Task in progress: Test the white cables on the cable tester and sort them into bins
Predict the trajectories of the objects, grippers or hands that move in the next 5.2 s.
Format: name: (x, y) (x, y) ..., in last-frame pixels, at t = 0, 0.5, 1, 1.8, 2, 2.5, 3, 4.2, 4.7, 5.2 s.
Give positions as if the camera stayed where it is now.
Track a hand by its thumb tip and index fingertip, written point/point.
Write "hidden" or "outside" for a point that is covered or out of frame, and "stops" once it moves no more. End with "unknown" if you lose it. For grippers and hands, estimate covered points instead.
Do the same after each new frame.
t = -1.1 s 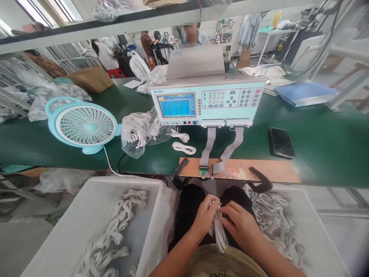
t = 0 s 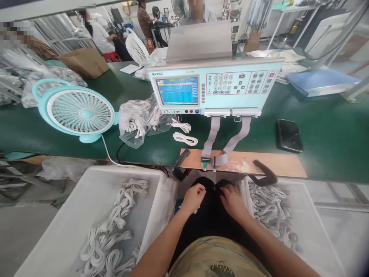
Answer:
coiled white cable: hidden hidden hidden (222, 207) (224, 214) (211, 197) (212, 190) (211, 189) (210, 186) (217, 200)
coiled white cable: (195, 210) (196, 213) (195, 216) (201, 217) (205, 219) (200, 205) (202, 203) (205, 197) (203, 194) (209, 206)
left hand: (204, 191)/(205, 192) (203, 195)/(205, 197) (202, 197)/(204, 199) (209, 195)/(211, 187) (218, 202)/(217, 201) (212, 185)/(210, 188) (210, 180)/(210, 182) (207, 172)/(210, 177) (209, 169)/(204, 179) (211, 178)/(213, 185)
right hand: (223, 196)/(220, 191) (209, 182)/(212, 182) (212, 191)/(214, 187) (237, 203)/(233, 204) (227, 206)/(223, 204) (214, 185)/(214, 191) (215, 176)/(213, 179) (212, 173)/(211, 178) (212, 174)/(210, 177) (217, 182)/(219, 189)

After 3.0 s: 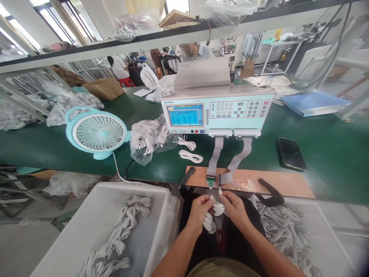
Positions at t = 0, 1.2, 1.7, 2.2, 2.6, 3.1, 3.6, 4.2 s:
coiled white cable: (219, 209) (217, 209) (217, 205) (224, 220) hidden hidden hidden hidden
coiled white cable: (209, 224) (212, 217) (210, 214) (216, 227) (223, 232) (236, 228) (223, 232) (224, 228)
left hand: (217, 199)/(216, 201) (213, 190)/(216, 196) (214, 187)/(211, 198) (218, 196)/(219, 204) (208, 204)/(209, 214) (230, 223)/(232, 224) (221, 216)/(221, 220) (224, 217)/(221, 219)
right hand: (221, 195)/(219, 198) (218, 192)/(217, 197) (219, 192)/(216, 195) (223, 201)/(226, 209) (254, 245)/(248, 236) (239, 234)/(231, 217) (233, 225)/(223, 216) (223, 209)/(223, 216)

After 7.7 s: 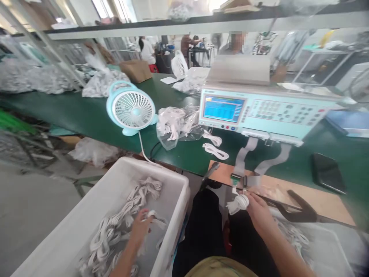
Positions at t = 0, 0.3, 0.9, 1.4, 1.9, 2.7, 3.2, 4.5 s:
coiled white cable: (238, 203) (239, 204) (262, 234) hidden hidden hidden hidden hidden
coiled white cable: (153, 218) (210, 215) (246, 240) (261, 254) (246, 214) (250, 212) (246, 211) (248, 220)
coiled white cable: hidden (187, 228) (227, 243) (240, 243) (229, 229) (224, 219) (231, 220) (236, 228)
left hand: (157, 210)/(156, 209) (203, 206)/(207, 194) (246, 227)/(245, 215) (252, 247)/(258, 238) (243, 210)/(241, 208) (240, 194)/(238, 202) (237, 190)/(236, 199) (246, 193)/(244, 201)
right hand: (246, 191)/(240, 193) (247, 193)/(241, 194) (265, 216)/(266, 227) (261, 242)/(256, 245) (248, 198)/(248, 203) (250, 193)/(248, 199) (250, 194)/(246, 198) (250, 199)/(250, 207)

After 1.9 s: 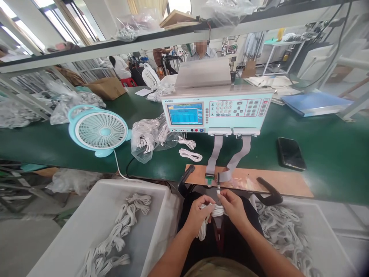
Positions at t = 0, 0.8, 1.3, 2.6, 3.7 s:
coiled white cable: (202, 229) (198, 220) (205, 219) (209, 226) (220, 213)
left hand: (214, 207)/(214, 206) (211, 193)/(211, 200) (209, 189)/(211, 198) (215, 190)/(216, 198) (220, 201)/(214, 203)

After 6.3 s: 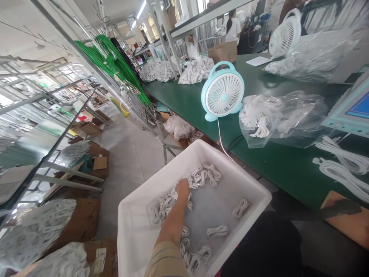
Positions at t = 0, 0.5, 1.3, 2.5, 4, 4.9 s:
coiled white cable: hidden (195, 177) outside hidden outside outside
coiled white cable: hidden (194, 207) outside outside outside outside
left hand: (192, 181)/(189, 179) (200, 175)/(199, 173) outside outside outside outside

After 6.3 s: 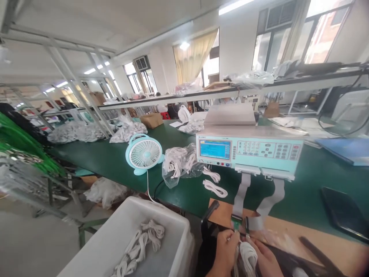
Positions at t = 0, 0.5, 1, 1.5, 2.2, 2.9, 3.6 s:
coiled white cable: outside outside outside outside outside (252, 273) (248, 267)
left hand: (241, 231)/(239, 246) (240, 233)/(235, 246) (246, 266)/(245, 262) outside outside (245, 257)/(247, 261) (245, 249)/(243, 260)

